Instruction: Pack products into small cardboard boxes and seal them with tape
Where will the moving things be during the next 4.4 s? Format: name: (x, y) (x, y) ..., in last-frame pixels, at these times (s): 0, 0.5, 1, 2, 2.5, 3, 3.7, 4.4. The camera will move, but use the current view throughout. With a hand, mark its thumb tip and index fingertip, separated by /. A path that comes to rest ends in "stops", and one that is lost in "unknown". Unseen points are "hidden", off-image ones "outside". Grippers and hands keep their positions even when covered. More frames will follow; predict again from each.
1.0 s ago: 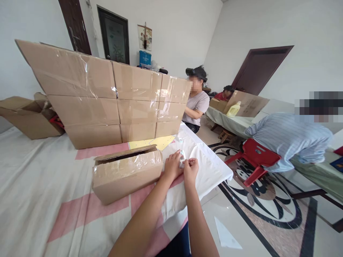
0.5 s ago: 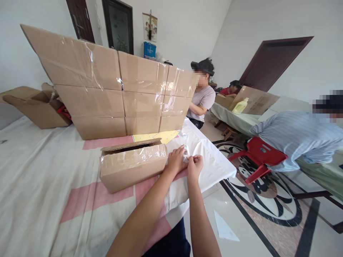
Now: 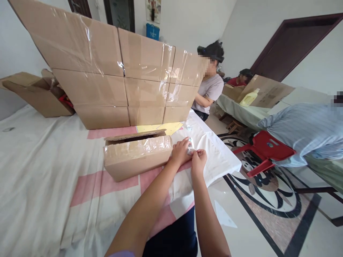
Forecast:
small cardboard box: (138, 154) (138, 154) (138, 154) (141, 147) (138, 152) (138, 151) stops
piece of clear tape: hidden (191, 154) (191, 156) (152, 161) (111, 146) (111, 147) stops
left hand: (191, 152)/(191, 145) (192, 152)/(190, 145) (190, 154)/(192, 144) (148, 160)/(151, 162) (112, 143)/(108, 152) (113, 146)/(110, 150) (111, 147)/(108, 151) (109, 148)/(111, 140)
right hand: (194, 152)/(196, 152) (192, 154)/(195, 158) (194, 153)/(197, 158) (162, 141)/(161, 127) (159, 137)/(153, 136) (160, 137)/(154, 137) stops

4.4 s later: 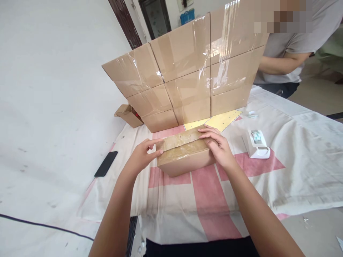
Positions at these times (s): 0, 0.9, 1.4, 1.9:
small cardboard box: (186, 151) (199, 162) (312, 101) (269, 79)
left hand: (162, 150)/(163, 143) (157, 152)/(164, 143) (157, 159)/(160, 156) (157, 157)/(159, 166)
right hand: (206, 139)/(200, 140) (227, 176)/(229, 144) (313, 108)/outside (235, 99)/(248, 87)

